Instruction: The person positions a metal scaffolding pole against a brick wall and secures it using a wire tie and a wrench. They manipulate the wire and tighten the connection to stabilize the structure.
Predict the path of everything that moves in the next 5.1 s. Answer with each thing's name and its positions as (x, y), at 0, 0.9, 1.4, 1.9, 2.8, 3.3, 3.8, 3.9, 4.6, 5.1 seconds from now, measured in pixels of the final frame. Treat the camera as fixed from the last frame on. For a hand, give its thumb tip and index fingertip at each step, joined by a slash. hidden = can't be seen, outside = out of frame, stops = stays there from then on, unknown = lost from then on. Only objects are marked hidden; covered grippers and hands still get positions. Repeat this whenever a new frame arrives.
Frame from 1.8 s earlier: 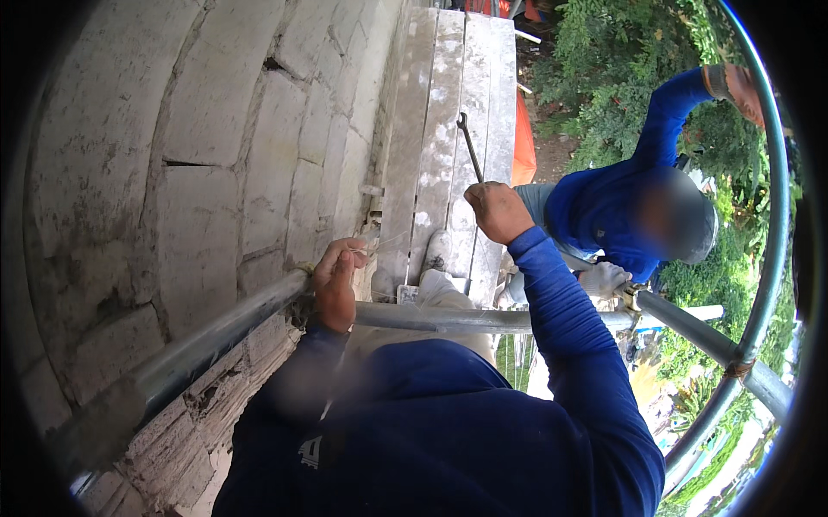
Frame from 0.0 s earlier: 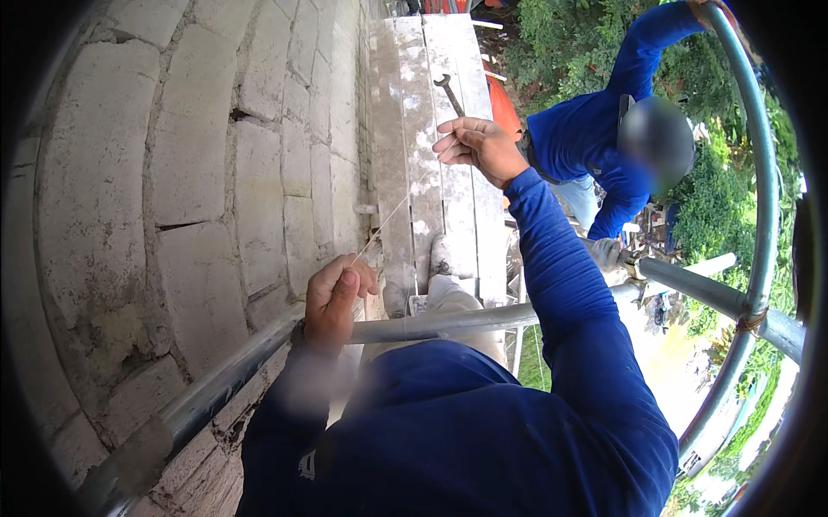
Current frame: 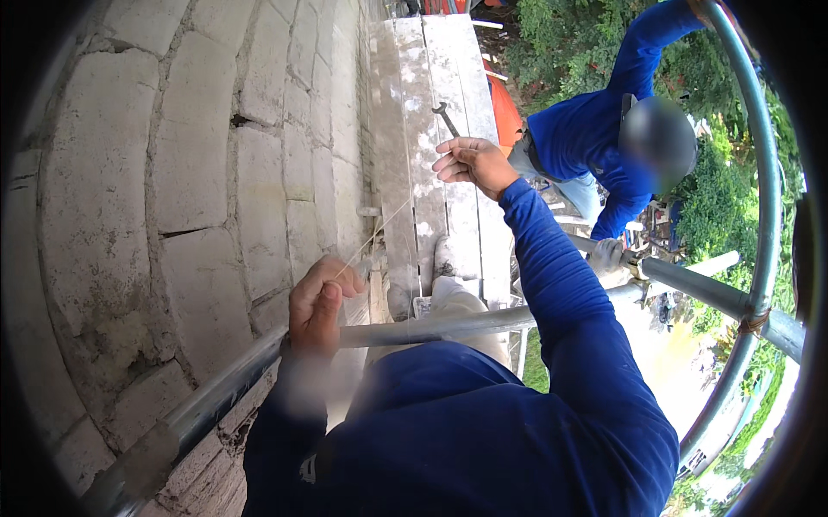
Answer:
thin tie wire: (386, 226) (413, 231) (417, 241) (411, 211) (467, 174) (452, 183) (446, 188) stops
left hand: (340, 277)/(358, 295) (364, 201)/(373, 228) (410, 192)/(421, 202) (409, 170)/(418, 185) (444, 202)/(442, 206) (451, 203)/(450, 208) (447, 192)/(448, 199) (445, 191)/(446, 198) (434, 182)/(438, 188) (427, 181)/(432, 189)
right hand: (457, 146)/(441, 145) (444, 230)/(445, 226) (426, 260)/(421, 266) (411, 228)/(405, 217) (512, 150)/(505, 151) (464, 167)/(464, 167) (453, 181)/(453, 179) (454, 180)/(454, 178) (447, 189)/(449, 186) (444, 191)/(447, 193)

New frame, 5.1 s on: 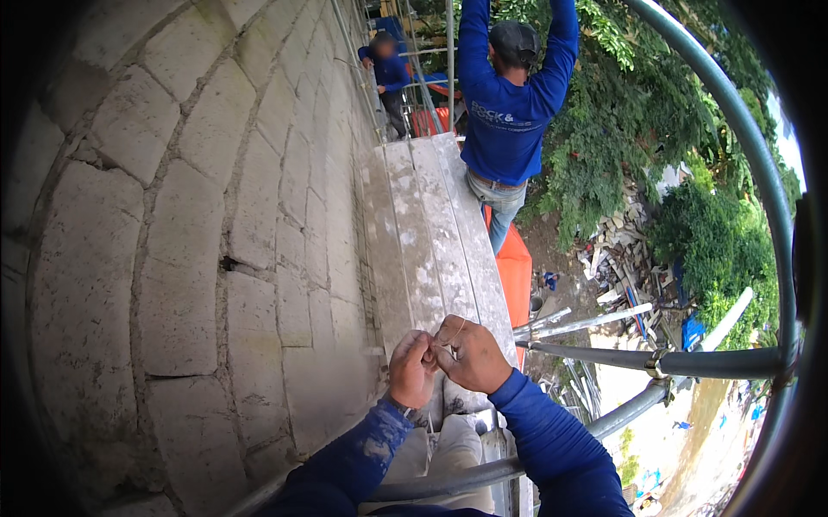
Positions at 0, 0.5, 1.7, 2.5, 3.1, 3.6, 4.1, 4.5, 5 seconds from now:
left hand: (422, 335)/(428, 342) (426, 337)/(430, 344) (437, 362)/(452, 363) (444, 348)/(447, 355) (433, 343)/(439, 348) stops
right hand: (439, 348)/(442, 350) (469, 321)/(472, 323) (445, 356)/(450, 349) (452, 346)/(460, 341) (456, 338)/(464, 336) (454, 341)/(463, 340) (458, 344)/(463, 341) (459, 344)/(464, 341) (465, 341)/(467, 338)

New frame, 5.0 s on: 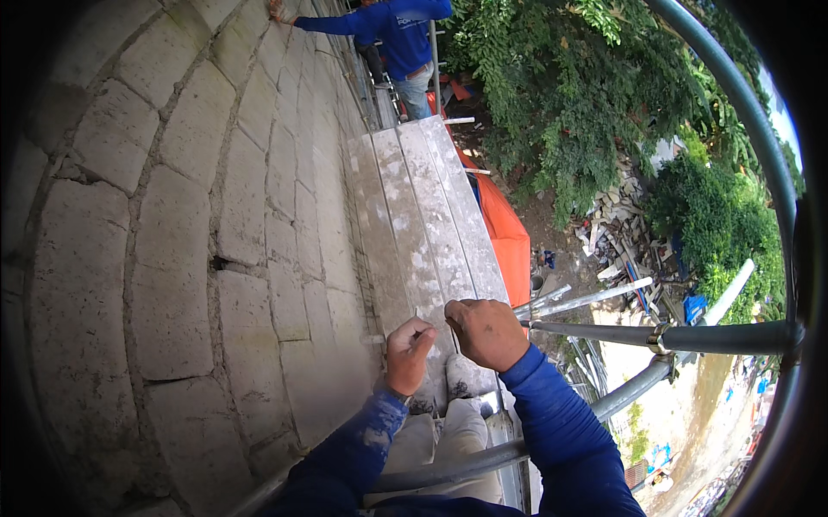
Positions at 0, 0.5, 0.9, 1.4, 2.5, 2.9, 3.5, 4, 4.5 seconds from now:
left hand: (432, 330)/(433, 337) (434, 333)/(436, 339) (427, 333)/(429, 337) (421, 328)/(424, 331) (421, 324)/(426, 328) (421, 322)/(428, 328) (416, 323)/(420, 325) (421, 323)/(423, 329) (424, 325)/(429, 332)
right hand: (457, 324)/(460, 321) (457, 323)/(459, 318) (454, 322)/(458, 319) (451, 325)/(456, 314) (442, 334)/(446, 332) (445, 329)/(452, 331) (446, 330)/(450, 330) (447, 328)/(445, 324) (439, 328)/(438, 327)

